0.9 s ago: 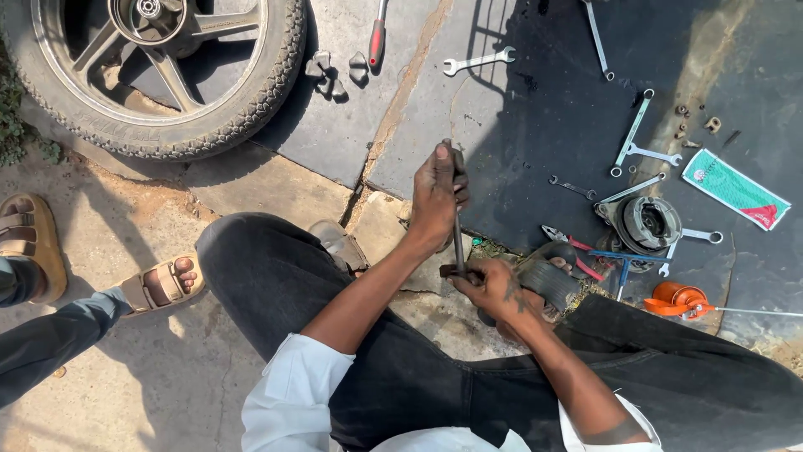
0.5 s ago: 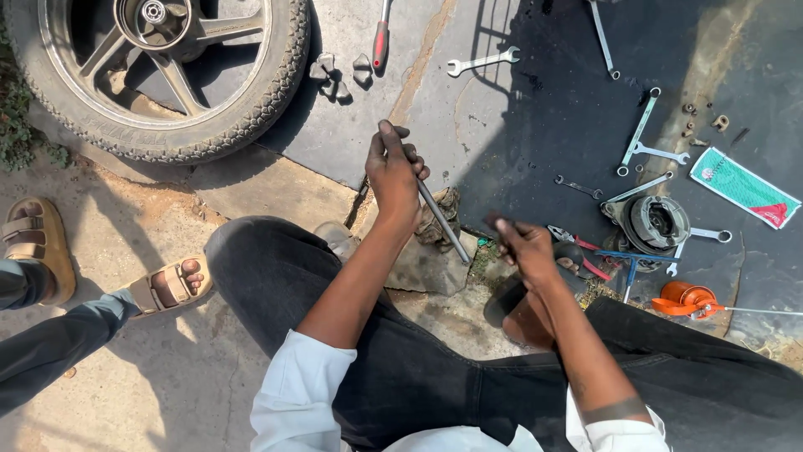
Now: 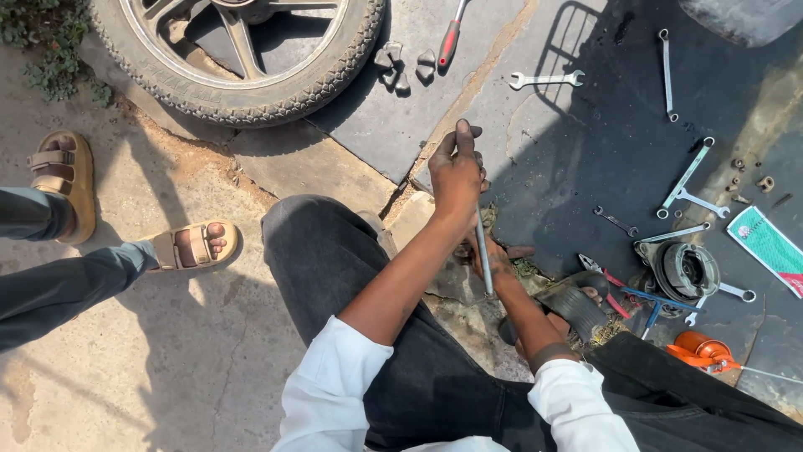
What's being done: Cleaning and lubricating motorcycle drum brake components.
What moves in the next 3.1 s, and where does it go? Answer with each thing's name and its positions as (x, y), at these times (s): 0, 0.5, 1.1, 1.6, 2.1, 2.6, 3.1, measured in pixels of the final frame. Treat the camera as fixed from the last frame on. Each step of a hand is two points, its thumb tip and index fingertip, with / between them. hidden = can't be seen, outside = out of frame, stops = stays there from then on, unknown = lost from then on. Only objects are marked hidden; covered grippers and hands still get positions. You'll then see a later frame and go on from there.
long steel axle bolt: (479, 226) (490, 237) (487, 229) (540, 276) (559, 201) (501, 191) (540, 169)
dirty olive-brown rag: (477, 236) (535, 256) (500, 278) (533, 272) (548, 241) (490, 284) (613, 295)
left hand: (460, 121)/(479, 136) (474, 142)/(480, 142) (476, 147)/(479, 148) (499, 183)/(503, 178) (546, 166)/(536, 164) (486, 114)/(493, 120) (549, 112)/(536, 97)
right hand: (475, 252)/(472, 228) (571, 270)/(568, 237) (540, 310)/(529, 284) (539, 290)/(548, 282) (565, 243)/(557, 248) (516, 267)/(507, 272) (670, 273)/(687, 276)

